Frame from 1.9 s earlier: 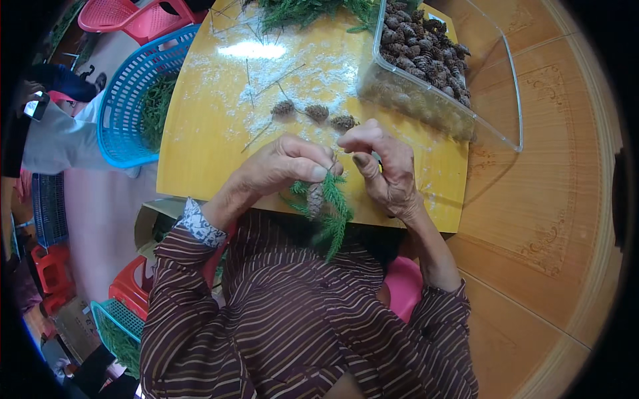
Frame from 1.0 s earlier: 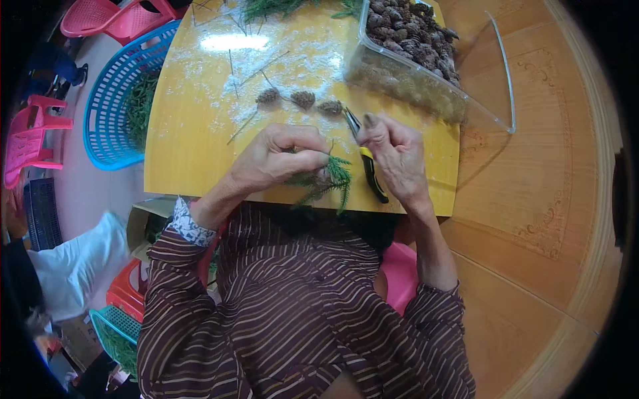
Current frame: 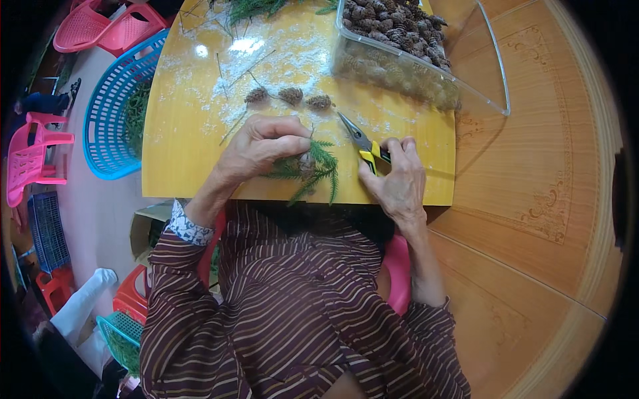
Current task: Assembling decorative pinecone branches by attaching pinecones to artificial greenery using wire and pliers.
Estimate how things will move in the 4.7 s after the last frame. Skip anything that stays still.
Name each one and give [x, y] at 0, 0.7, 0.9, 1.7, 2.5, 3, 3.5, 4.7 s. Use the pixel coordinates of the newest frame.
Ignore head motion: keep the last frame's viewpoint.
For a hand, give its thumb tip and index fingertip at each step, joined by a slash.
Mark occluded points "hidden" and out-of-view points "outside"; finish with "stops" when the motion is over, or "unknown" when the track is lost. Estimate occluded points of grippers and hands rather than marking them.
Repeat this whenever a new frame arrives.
green sprig with pinecone: [313, 166] [313, 168] [313, 168] [315, 162] [304, 170] [303, 175] [312, 193] [315, 190]
yellow-handled pliers: [368, 149] [363, 161] [362, 161] [357, 174] [353, 181] [357, 187] [352, 197] [347, 193]
left hand: [302, 147]/[306, 147] [303, 153]/[304, 154] [303, 152]/[305, 153] [305, 151]/[311, 133] [301, 160]/[308, 145] [297, 166]/[303, 154] [305, 186]/[311, 173] [307, 180]/[312, 172]
right hand: [368, 168]/[384, 145] [354, 170]/[374, 156] [355, 170]/[373, 157] [350, 190]/[361, 181] [359, 200]/[352, 184] [356, 209]/[353, 192] [348, 220]/[355, 202] [327, 207]/[347, 184]

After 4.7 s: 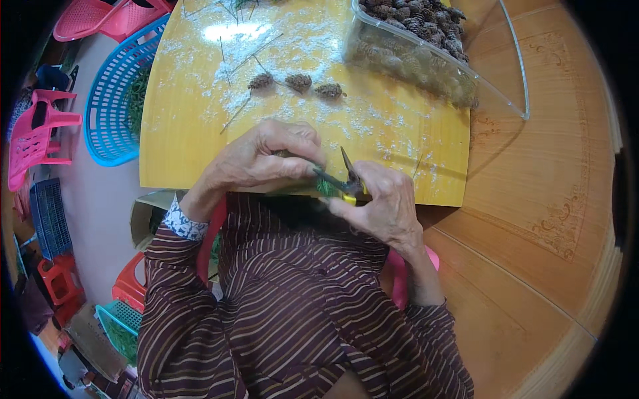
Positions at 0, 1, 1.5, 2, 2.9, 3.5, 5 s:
green sprig with pinecone: [321, 186] [313, 206] [311, 208] [314, 203] [314, 179] [323, 181] hidden
yellow-handled pliers: [355, 190] [351, 205] [348, 208] [355, 205] [374, 160] [371, 144] [371, 144]
left hand: [313, 175]/[320, 165] [307, 198]/[323, 188] [305, 197]/[321, 185] [306, 187]/[313, 178] [308, 165]/[317, 154] [318, 167]/[327, 159] [245, 62]/[245, 54]
right hand: [334, 203]/[355, 180] [345, 215]/[352, 200] [345, 219]/[344, 203] [342, 227]/[348, 200] [363, 165]/[372, 150] [340, 186]/[344, 167] [362, 165]/[360, 157]

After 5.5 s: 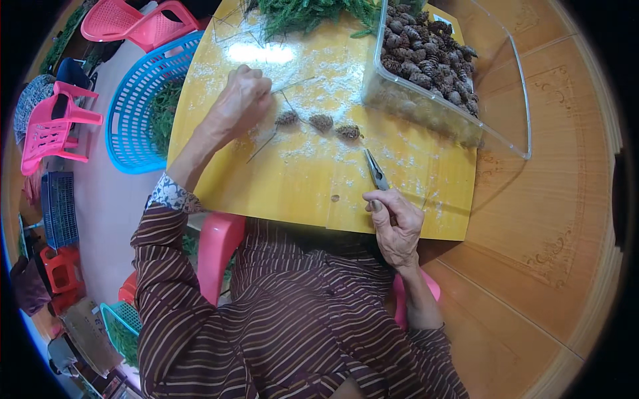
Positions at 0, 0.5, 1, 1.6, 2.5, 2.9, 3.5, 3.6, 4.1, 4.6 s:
small brown pinecone: [348, 132] [348, 132] [348, 132] [358, 172] [359, 204] [365, 204] [356, 176] [357, 181] [359, 192] [356, 190]
thin wire piece: [287, 88] [335, 132] [391, 192] [385, 196] [381, 205] [374, 203] [364, 199] [362, 199] [374, 195] [370, 191]
left hand: [262, 98]/[259, 98] [273, 110]/[278, 115] [354, 187]/[358, 173] [352, 186]/[359, 168] [354, 213]/[361, 195] [353, 214]/[366, 197] [347, 189]/[357, 173] [350, 192]/[360, 173] [353, 201]/[360, 185] [350, 197]/[359, 184]
right hand: [374, 200]/[370, 195] [375, 201]/[372, 196] [386, 199]/[373, 192] [380, 209]/[371, 196] [368, 205]/[375, 197] [372, 207]/[377, 205] [378, 198]/[371, 194] [374, 202]/[367, 197] [371, 203]/[371, 201] [375, 204]/[365, 216]

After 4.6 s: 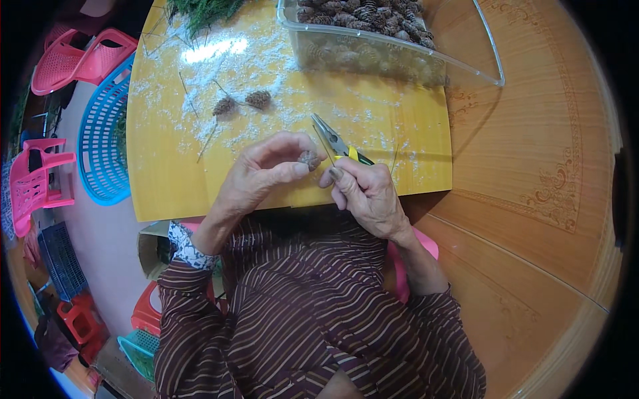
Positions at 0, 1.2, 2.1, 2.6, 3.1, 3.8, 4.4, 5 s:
small brown pinecone: [310, 161] [315, 168] [315, 156] [318, 161] [318, 163] [329, 189] [330, 191] [333, 200]
thin wire piece: [329, 158] [314, 163] [317, 154] [321, 155] [321, 154] [339, 175] [330, 174] [334, 179]
left hand: [304, 170]/[312, 153] [309, 178]/[319, 158] [311, 169]/[315, 147] [309, 173]/[316, 153] [310, 176]/[318, 157] [321, 197]/[334, 184] [321, 188]/[338, 188] [323, 199]/[339, 203]
right hand: [334, 171]/[328, 186] [326, 184]/[323, 198] [325, 185]/[308, 193] [327, 183]/[309, 197] [334, 187]/[318, 194] [323, 189]/[329, 164] [339, 179]/[335, 169] [348, 190]/[345, 182]

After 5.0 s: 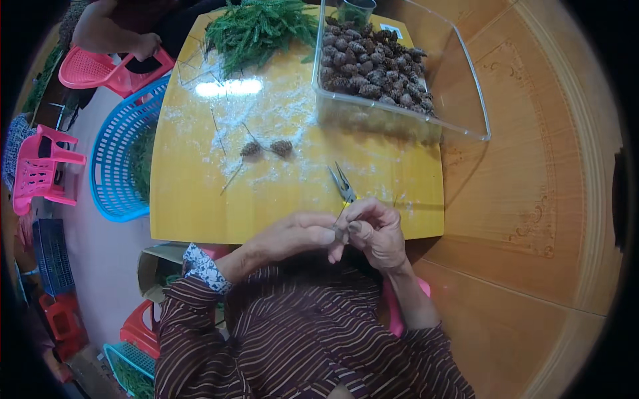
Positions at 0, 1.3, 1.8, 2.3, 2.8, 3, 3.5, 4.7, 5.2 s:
small brown pinecone: [340, 234] [328, 236] [332, 234] [333, 237] [345, 222] [346, 218] [352, 210] [338, 222] [335, 216]
thin wire piece: [341, 217] [323, 217] [328, 216] [337, 220] hidden hidden hidden [344, 213] [346, 209]
left hand: [332, 234]/[344, 239] [323, 237]/[335, 250] [322, 230]/[337, 243] [326, 234]/[340, 245] [337, 224]/[350, 214] [344, 232]/[354, 212] [348, 224]/[358, 209] [329, 223]/[339, 231] [331, 220]/[342, 221]
right hand: [354, 226]/[351, 220] [357, 221]/[347, 215] [343, 233]/[345, 225] [340, 242]/[342, 230] [349, 224]/[354, 221] [351, 219]/[355, 217] [354, 207]/[358, 209] [343, 224]/[345, 208] [344, 218]/[349, 210]

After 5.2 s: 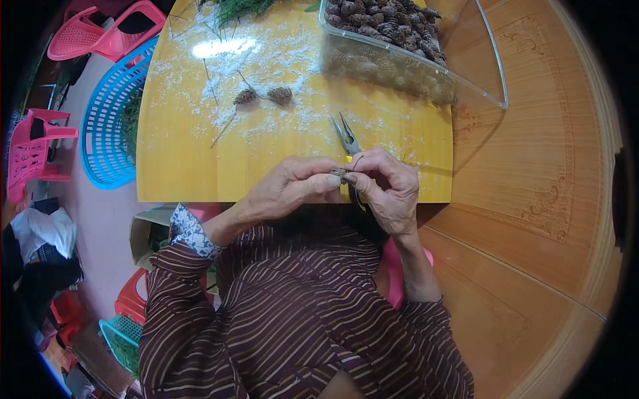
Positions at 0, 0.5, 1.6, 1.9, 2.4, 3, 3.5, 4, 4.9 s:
small brown pinecone: [337, 176] [336, 172] [340, 178] [337, 184] [338, 171] [339, 177] [332, 185] [328, 188] [330, 194]
thin wire piece: [350, 169] [347, 169] hidden hidden [353, 165] [349, 170] [343, 170] [337, 177] [340, 180]
left hand: [333, 179]/[345, 182] [335, 182]/[342, 169] [332, 173]/[338, 177] [328, 188]/[336, 201] [337, 175]/[342, 185] [336, 179]/[345, 183] [334, 167]/[339, 171] [337, 166]/[328, 178] [252, 109]/[253, 115]
right hand: [347, 178]/[353, 169] [341, 172]/[350, 172] [346, 167]/[352, 177] [341, 174]/[348, 181] [378, 155]/[356, 175] [354, 163]/[350, 168] [344, 172]/[346, 177] [339, 187]/[345, 183] [341, 185]/[346, 183]

